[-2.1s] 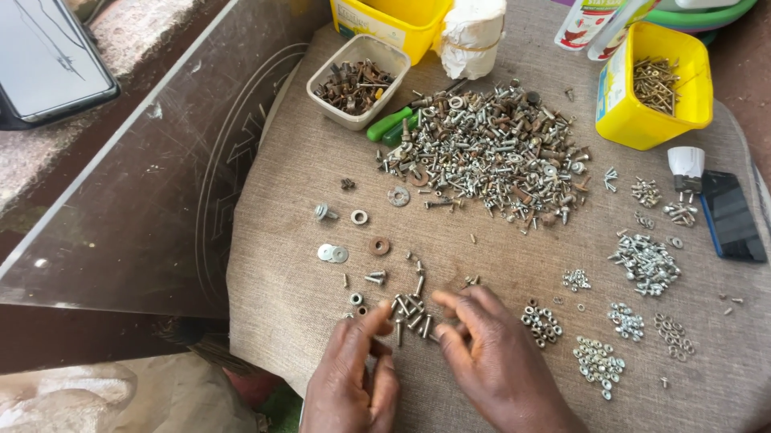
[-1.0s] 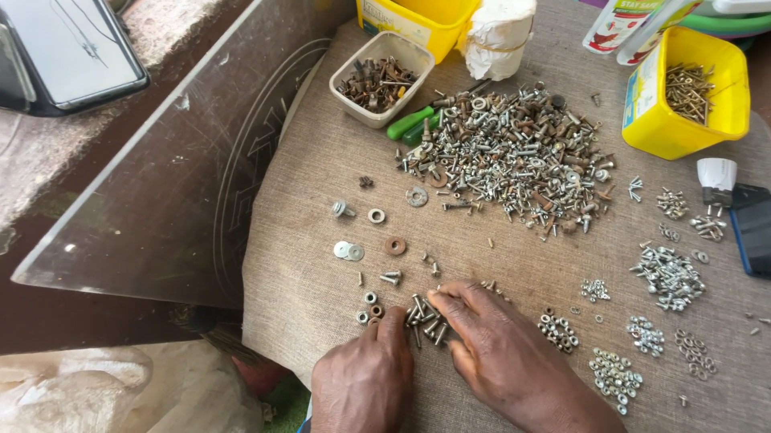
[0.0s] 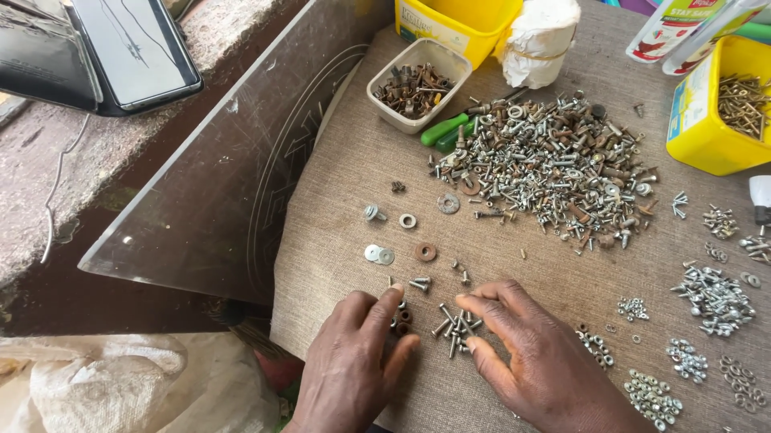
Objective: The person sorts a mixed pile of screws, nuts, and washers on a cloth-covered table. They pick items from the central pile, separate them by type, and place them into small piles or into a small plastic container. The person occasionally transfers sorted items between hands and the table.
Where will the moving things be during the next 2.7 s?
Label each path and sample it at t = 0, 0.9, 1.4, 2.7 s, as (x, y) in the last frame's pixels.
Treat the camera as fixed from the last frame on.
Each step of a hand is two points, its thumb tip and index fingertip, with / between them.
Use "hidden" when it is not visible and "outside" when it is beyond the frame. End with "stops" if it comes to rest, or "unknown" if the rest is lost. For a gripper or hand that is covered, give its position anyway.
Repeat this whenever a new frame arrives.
short silver hex bolt: (420, 285) (422, 286) (453, 310) (531, 315)
left hand: (415, 339)/(398, 289) (393, 330)/(392, 290) (382, 328)/(390, 289) (422, 271)/(418, 280)
right hand: (469, 343)/(456, 300) (440, 307)/(437, 289) (460, 316)/(455, 303) (541, 335)/(530, 320)

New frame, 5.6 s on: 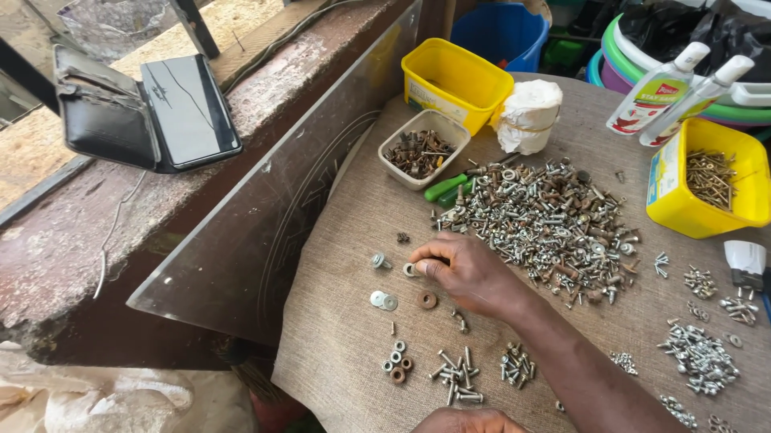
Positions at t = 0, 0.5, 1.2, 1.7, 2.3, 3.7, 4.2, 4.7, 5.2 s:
silver flat washer: (626, 249) hidden hidden (586, 268) (420, 300) (435, 291) stops
silver bolt: hidden hidden hidden hidden hidden hidden (578, 259) (619, 257) (637, 269)
right hand: (425, 258)/(411, 261) (497, 266)/(477, 252) (572, 265)/(565, 242) (576, 267)/(569, 258) (431, 293)/(426, 291) (576, 265)/(561, 255) (583, 262)/(577, 256) (621, 261)/(613, 241) (645, 256)/(628, 245)

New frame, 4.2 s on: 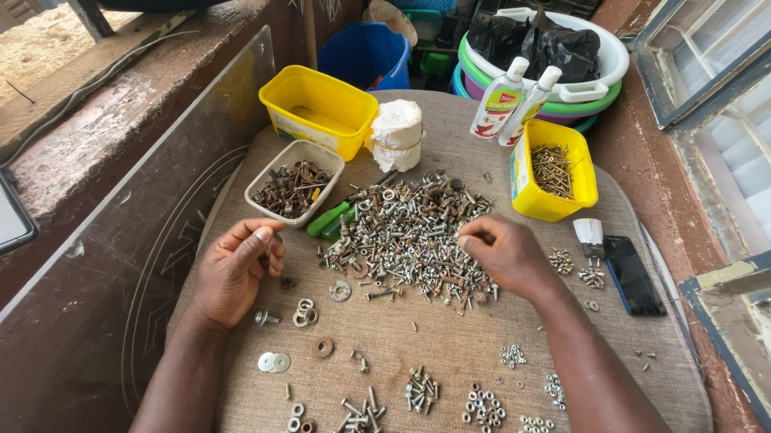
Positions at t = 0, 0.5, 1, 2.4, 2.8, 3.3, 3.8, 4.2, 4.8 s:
silver bolt: (461, 241) (494, 232) (509, 239) (365, 284) (351, 310) (386, 314) (394, 333) (373, 346) (377, 345)
silver bolt: hidden hidden hidden hidden (427, 228) (423, 268) (398, 316) hidden hidden
left hand: (267, 230)/(280, 221) (263, 231)/(276, 221) (259, 229)/(270, 221) (340, 267)/(376, 253) (346, 316)/(360, 279) (372, 296)/(398, 285) (393, 343)/(405, 306) (379, 349)/(389, 326) (380, 345)/(390, 325)
right hand: (465, 243)/(460, 238) (495, 235)/(488, 219) (512, 226)/(499, 220) (412, 231)/(403, 223) (417, 232)/(417, 231) (427, 280)/(425, 270) (464, 240)/(461, 243) (437, 258)/(436, 252) (420, 256)/(422, 244)

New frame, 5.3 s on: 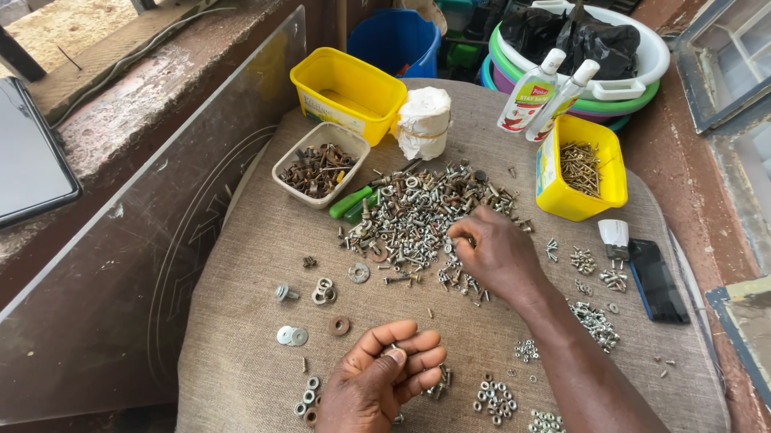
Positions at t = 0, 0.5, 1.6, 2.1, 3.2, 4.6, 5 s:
silver bolt: (395, 349) (382, 318) (403, 165) (388, 159) stops
silver bolt: hidden (390, 308) (413, 161) (398, 153) stops
few small dark screws: hidden hidden hidden (468, 249) hidden (452, 238) (461, 229)
left hand: (402, 349)/(413, 330) (365, 290)/(404, 277) (400, 125)/(432, 139) (386, 132)/(414, 132) (369, 120)/(411, 130) (379, 128)/(414, 133) (380, 129)/(414, 135)
right hand: (457, 242)/(450, 238) (451, 238)/(445, 234) (474, 251)/(466, 247) (456, 251)/(453, 248) (446, 234)/(439, 230) (437, 233)/(431, 231) (469, 217)/(456, 205)

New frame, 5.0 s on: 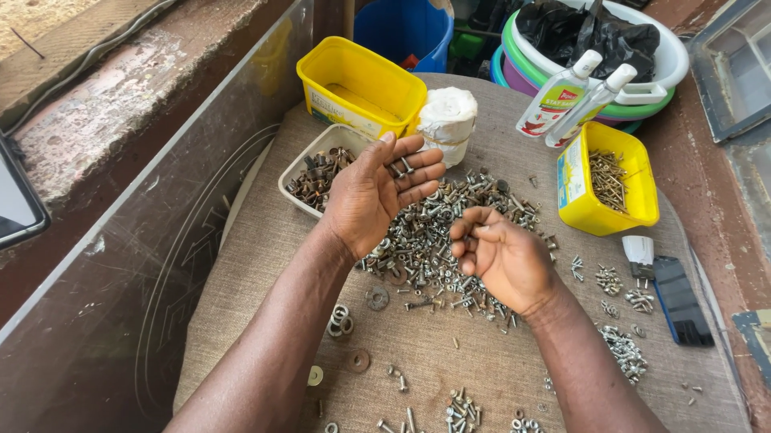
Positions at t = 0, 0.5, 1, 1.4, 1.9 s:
few small dark screws: (469, 242) (448, 248) (470, 241) (444, 238) (469, 237)
right hand: (478, 230)/(464, 216) (430, 247)/(431, 246) (477, 229)/(463, 221) (432, 241)/(427, 235) (471, 220)/(455, 220)

